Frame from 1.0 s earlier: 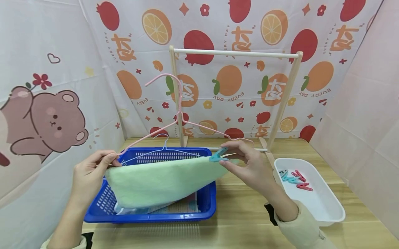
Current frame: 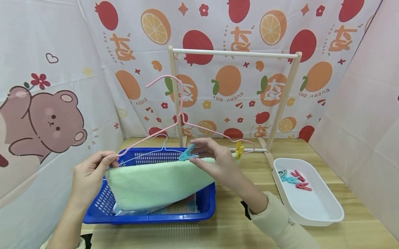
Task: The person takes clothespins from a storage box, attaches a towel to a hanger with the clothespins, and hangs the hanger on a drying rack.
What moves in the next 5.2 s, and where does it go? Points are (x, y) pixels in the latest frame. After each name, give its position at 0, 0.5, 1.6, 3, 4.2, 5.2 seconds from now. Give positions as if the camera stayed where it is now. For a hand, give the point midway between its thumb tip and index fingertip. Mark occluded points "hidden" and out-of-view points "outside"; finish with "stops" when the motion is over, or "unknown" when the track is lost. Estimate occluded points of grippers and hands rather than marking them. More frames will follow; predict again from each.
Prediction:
light green towel: (168, 183) (169, 184) (167, 181) (162, 191) (162, 196) (159, 198)
turquoise clothespin: (188, 154) (178, 155) (146, 155) (124, 165) (124, 168) (124, 170)
right hand: (180, 152) (171, 152) (138, 155) (111, 161) (109, 162) (109, 165)

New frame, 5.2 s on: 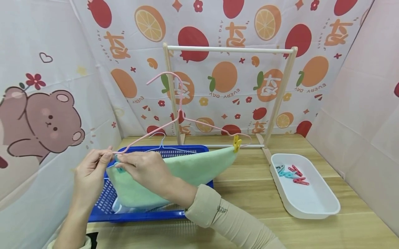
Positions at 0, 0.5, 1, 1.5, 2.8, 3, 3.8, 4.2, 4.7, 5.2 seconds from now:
pink wire hanger: (180, 118) (186, 122) (188, 122) (187, 122) (182, 122) (181, 122) (181, 124) (180, 125) (183, 121) (185, 116)
light green towel: (156, 196) (157, 197) (159, 196) (160, 195) (170, 180) (170, 180) (171, 185) (172, 184) (173, 181) (173, 177)
turquoise clothespin: (120, 169) (122, 169) (125, 166) (125, 166) (119, 164) (119, 164) (121, 166) (124, 163) (125, 160) (124, 155)
yellow clothespin: (237, 143) (240, 149) (240, 148) (240, 148) (237, 149) (237, 148) (239, 152) (238, 152) (239, 152) (242, 151)
left hand: (100, 155) (104, 156) (106, 157) (105, 157) (99, 158) (98, 158) (98, 160) (97, 158) (92, 158) (87, 155)
right hand: (104, 164) (105, 164) (110, 160) (110, 160) (244, 131) (243, 139) (241, 145) (242, 146) (244, 148) (246, 145)

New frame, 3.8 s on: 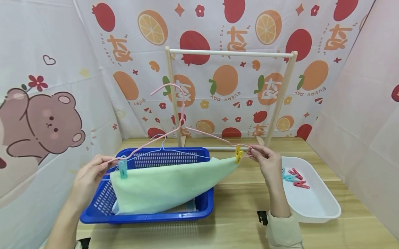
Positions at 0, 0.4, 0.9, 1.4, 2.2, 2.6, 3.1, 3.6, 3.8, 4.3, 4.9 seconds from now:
pink wire hanger: (183, 126) (181, 127) (184, 123) (186, 118) (192, 114) (200, 110) (215, 104) (227, 103) (233, 101) (240, 101) (241, 95)
light green towel: (171, 186) (173, 185) (174, 183) (174, 179) (181, 178) (189, 173) (206, 167) (220, 165) (224, 164) (229, 164) (231, 158)
turquoise clothespin: (123, 167) (125, 164) (127, 161) (126, 157) (132, 155) (139, 149) (155, 142) (169, 137) (175, 134) (183, 130) (185, 124)
yellow clothespin: (239, 154) (239, 154) (239, 154) (242, 153) (249, 150) (257, 147) (273, 145) (285, 144) (290, 144) (293, 146) (294, 138)
left hand: (100, 161) (99, 159) (94, 159) (90, 156) (97, 153) (105, 146) (122, 138) (140, 134) (146, 131) (155, 127) (158, 120)
right hand: (241, 148) (242, 148) (245, 150) (246, 148) (253, 144) (262, 141) (279, 139) (294, 139) (299, 139) (302, 142) (304, 137)

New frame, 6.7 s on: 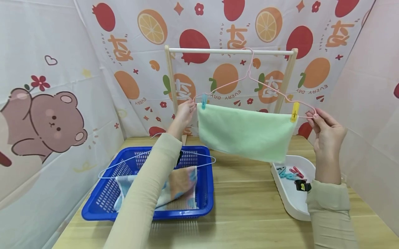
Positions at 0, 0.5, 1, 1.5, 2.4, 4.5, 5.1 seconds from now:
pink wire hanger: (247, 77) (250, 81) (250, 81) (249, 81) (260, 83) stops
light green towel: (244, 132) (247, 134) (245, 134) (243, 135) (252, 131) (247, 124) (247, 124)
turquoise clothespin: (204, 101) (208, 105) (207, 104) (206, 103) (221, 98) (218, 93) (218, 93)
yellow clothespin: (295, 111) (296, 117) (294, 118) (292, 120) (295, 123) (289, 119) (289, 119)
left hand: (182, 101) (186, 104) (186, 103) (185, 102) (180, 106) (78, 205) (77, 209)
right hand: (307, 110) (306, 115) (304, 117) (300, 119) (304, 124) (295, 195) (298, 197)

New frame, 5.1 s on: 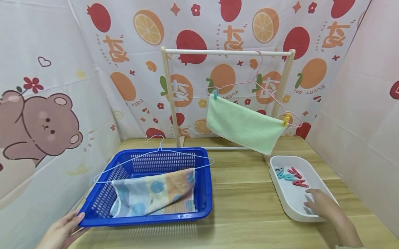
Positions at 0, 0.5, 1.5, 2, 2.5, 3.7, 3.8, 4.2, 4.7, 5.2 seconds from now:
yellow clothespin: hidden hidden hidden hidden (294, 204) (292, 189) (292, 187) (293, 186) (293, 184) (293, 181)

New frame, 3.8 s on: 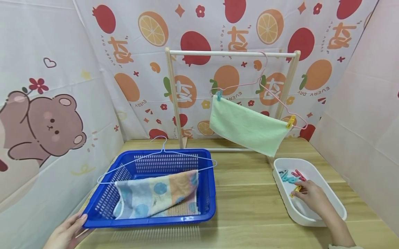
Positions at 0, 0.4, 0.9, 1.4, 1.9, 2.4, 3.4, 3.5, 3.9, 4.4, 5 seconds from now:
yellow clothespin: (296, 190) (298, 188) (298, 187) (297, 184) (295, 180) (287, 178) (266, 180) (265, 180) (261, 181) stops
right hand: (284, 190) (286, 190) (286, 189) (285, 185) (282, 180) (274, 179) (253, 182) (251, 183) (247, 183) stops

